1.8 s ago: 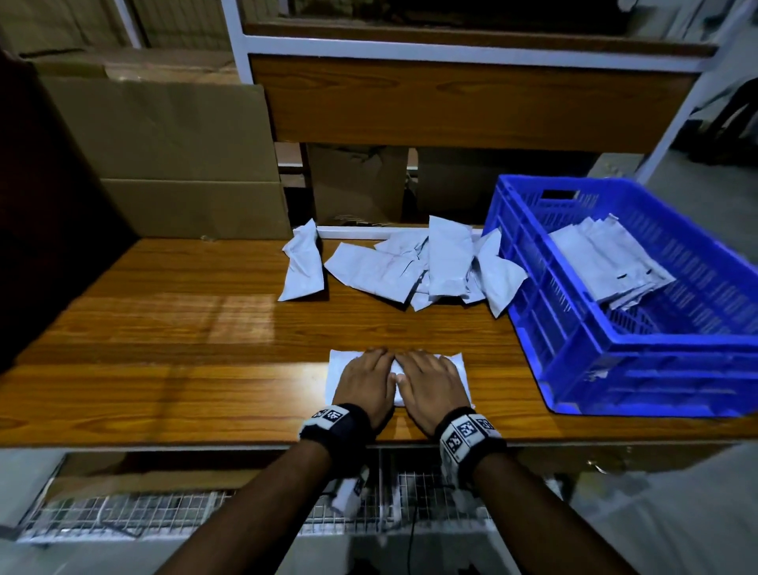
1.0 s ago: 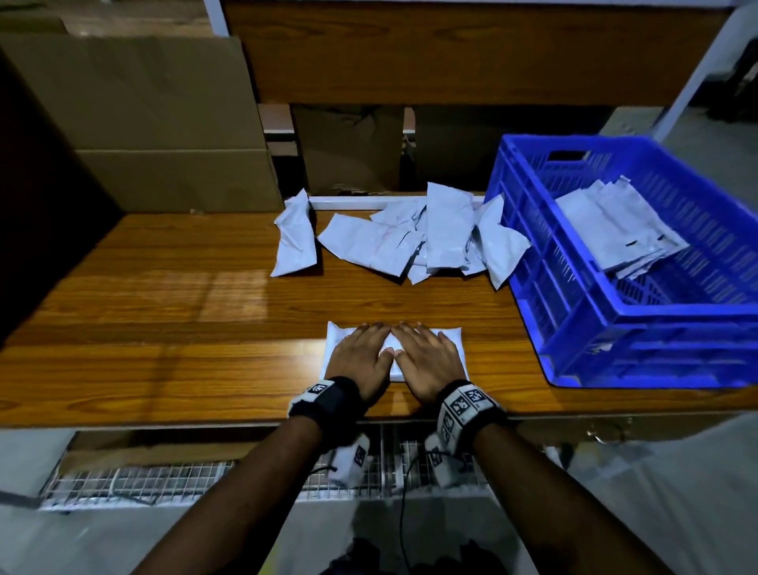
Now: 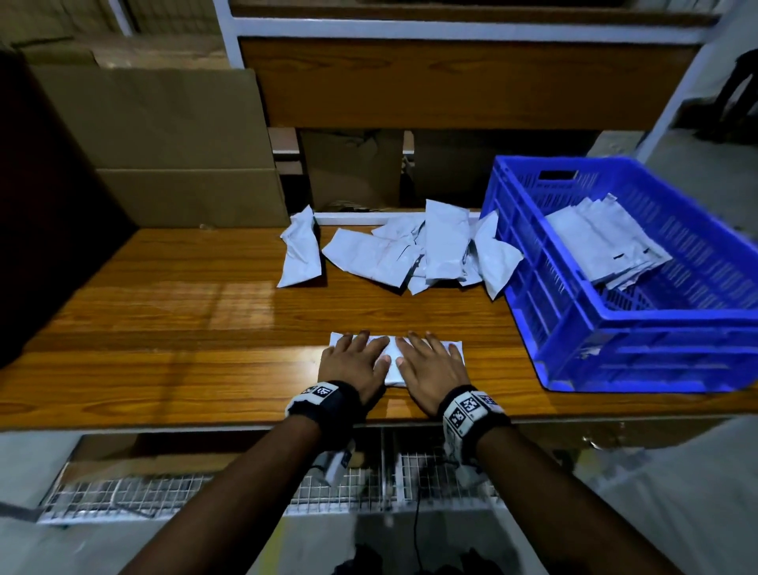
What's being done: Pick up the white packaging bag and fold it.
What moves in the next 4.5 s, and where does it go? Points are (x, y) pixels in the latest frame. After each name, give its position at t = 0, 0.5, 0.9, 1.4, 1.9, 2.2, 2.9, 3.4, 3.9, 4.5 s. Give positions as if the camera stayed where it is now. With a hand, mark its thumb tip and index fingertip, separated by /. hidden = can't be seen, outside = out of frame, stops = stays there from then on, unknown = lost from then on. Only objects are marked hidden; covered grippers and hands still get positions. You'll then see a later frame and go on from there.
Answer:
white packaging bag: (396, 359) (396, 361) (399, 361) (409, 391) (396, 374) (397, 375) (394, 373) (397, 374) (402, 374) (386, 378)
left hand: (385, 356)/(384, 333) (386, 360)/(385, 336) (387, 357)/(370, 324) (331, 416)/(348, 398) (331, 360)/(328, 354) (376, 368)/(373, 354) (385, 369)/(383, 346) (387, 376)/(384, 347) (378, 377)/(375, 344) (301, 350)/(292, 331)
right hand: (399, 359)/(398, 337) (397, 366)/(395, 338) (414, 380)/(421, 342) (470, 407)/(445, 378) (455, 360)/(469, 348) (408, 358)/(413, 345) (394, 372)/(392, 351) (410, 376)/(409, 346) (433, 372)/(426, 342) (439, 428)/(413, 384)

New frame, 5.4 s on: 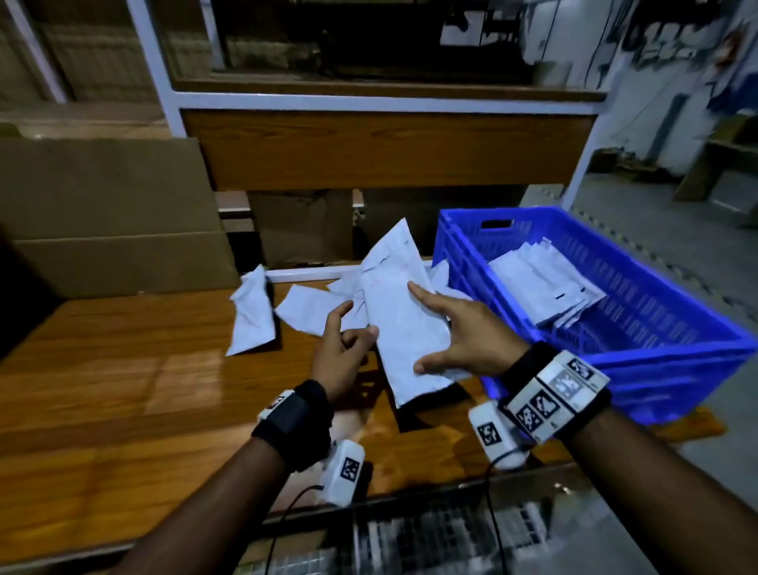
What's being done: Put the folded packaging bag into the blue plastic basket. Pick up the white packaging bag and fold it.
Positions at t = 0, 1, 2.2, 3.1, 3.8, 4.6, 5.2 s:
white packaging bag: (405, 314) (520, 289) hidden (532, 288) stops
white packaging bag: (320, 311) (320, 311) (320, 311) (324, 311) (376, 396) (378, 437) (372, 435)
left hand: (376, 327)/(353, 302) (512, 278)/(487, 252) (413, 313)/(396, 286) (354, 364)/(351, 340) (342, 441)/(350, 417) (316, 420)/(309, 396) (343, 447)/(341, 416)
right hand: (415, 369)/(412, 281) (517, 314)/(516, 279) (472, 263)/(462, 225) (367, 393)/(372, 353) (407, 442)/(385, 405) (359, 440)/(359, 409) (352, 448)/(348, 416)

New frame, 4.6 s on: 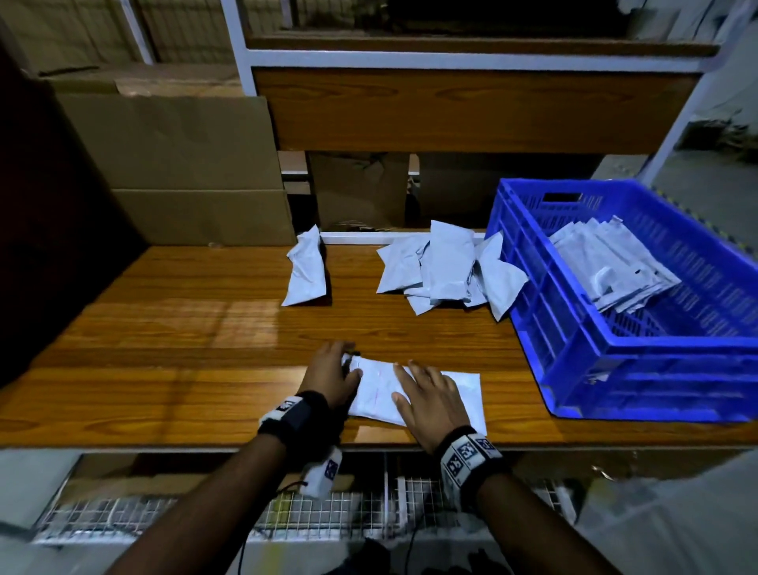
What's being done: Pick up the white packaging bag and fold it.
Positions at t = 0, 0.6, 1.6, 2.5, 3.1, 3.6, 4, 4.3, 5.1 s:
left hand: (359, 371)/(354, 349) (382, 398)/(381, 371) (401, 395)/(395, 363) (378, 394)/(372, 361) (338, 429)/(349, 404) (348, 394)/(330, 365) (393, 412)/(393, 388) (393, 409)/(390, 381) (403, 406)/(401, 374)
right hand: (397, 393)/(399, 366) (390, 400)/(388, 372) (405, 402)/(404, 369) (456, 397)/(464, 364) (471, 428)/(456, 416) (478, 388)/(490, 369) (402, 408)/(405, 378) (404, 410)/(414, 372) (409, 409)/(408, 372)

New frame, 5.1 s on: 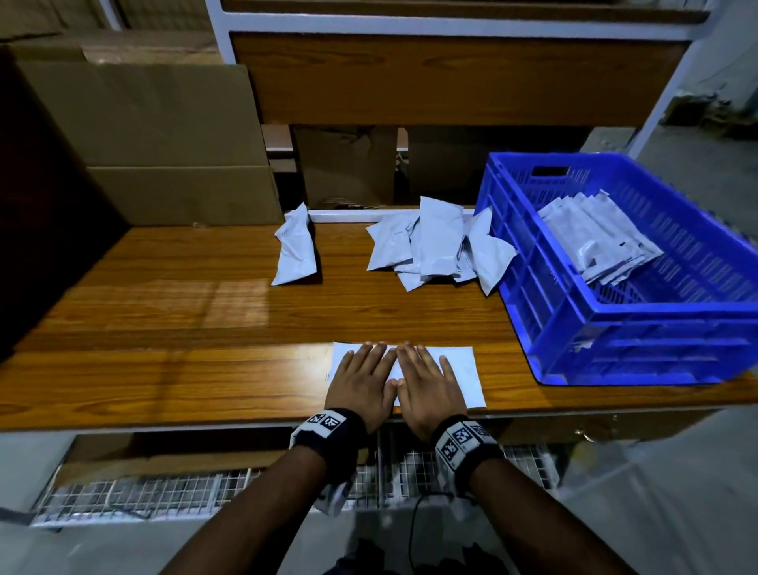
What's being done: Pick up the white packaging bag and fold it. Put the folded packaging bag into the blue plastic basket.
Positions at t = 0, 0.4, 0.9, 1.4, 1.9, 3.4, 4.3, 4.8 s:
white packaging bag: (404, 376) (401, 374) (395, 375) (392, 377) (393, 353) (550, 245) (576, 235) (576, 235)
left hand: (395, 379)/(393, 348) (378, 373)/(359, 337) (351, 359)/(328, 330) (307, 347)/(309, 336) (366, 346)/(364, 319) (549, 226)/(531, 206) (419, 300)/(417, 269) (429, 296)/(425, 290)
right hand: (401, 381)/(400, 346) (436, 373)/(445, 342) (430, 384)/(445, 342) (402, 414)/(390, 389) (402, 340)/(406, 295) (555, 239)/(567, 200) (454, 274)/(465, 242) (450, 330)/(465, 298)

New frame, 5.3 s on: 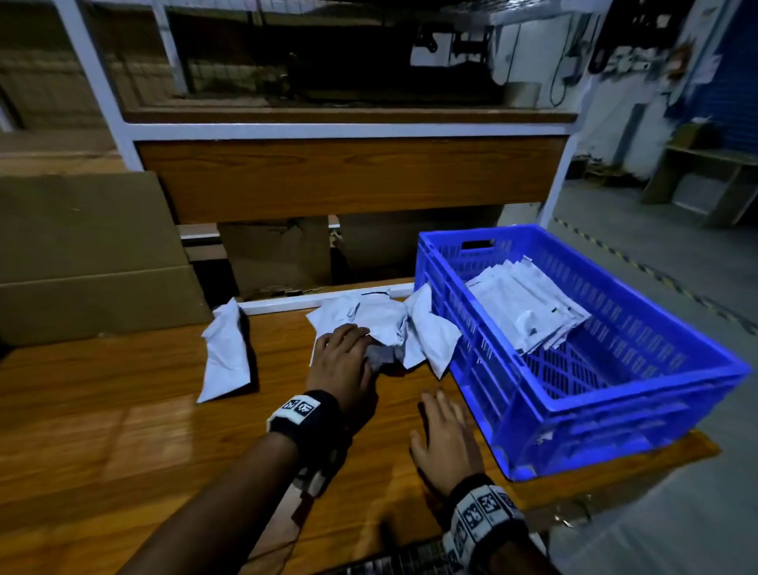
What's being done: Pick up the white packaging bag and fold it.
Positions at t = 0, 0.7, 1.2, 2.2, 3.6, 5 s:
white packaging bag: (377, 330) (312, 440) (320, 481) (332, 467) (334, 477) (344, 523)
left hand: (371, 362)/(371, 343) (239, 453)/(234, 448) (250, 501)/(244, 487) (307, 489)/(299, 452) (321, 488)/(317, 454) outside/(285, 529)
right hand: (413, 427)/(424, 387) (343, 461)/(353, 431) (355, 432)/(364, 409) (314, 481)/(320, 443) (332, 486)/(327, 451) (409, 527)/(380, 524)

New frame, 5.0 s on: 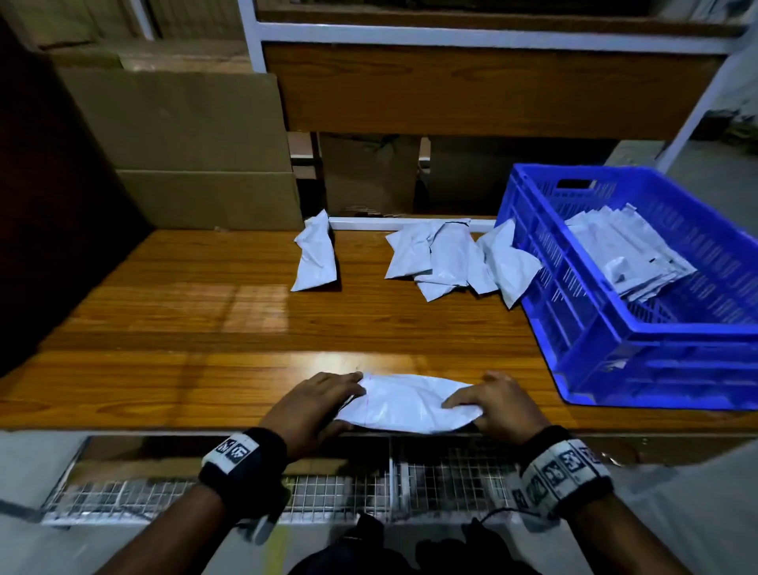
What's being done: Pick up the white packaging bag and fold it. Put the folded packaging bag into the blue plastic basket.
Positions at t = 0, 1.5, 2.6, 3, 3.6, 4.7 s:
white packaging bag: (406, 403) (407, 377) (408, 374) (407, 373) (404, 352) (618, 229)
left hand: (351, 420)/(364, 388) (390, 371)/(383, 352) (383, 370)/(370, 343) (367, 359)/(351, 327) (338, 325)/(322, 314) (590, 231)/(560, 213)
right hand: (466, 413)/(440, 406) (397, 373)/(397, 350) (435, 372)/(445, 345) (388, 403)/(402, 347) (418, 381)/(426, 364) (613, 231)/(609, 199)

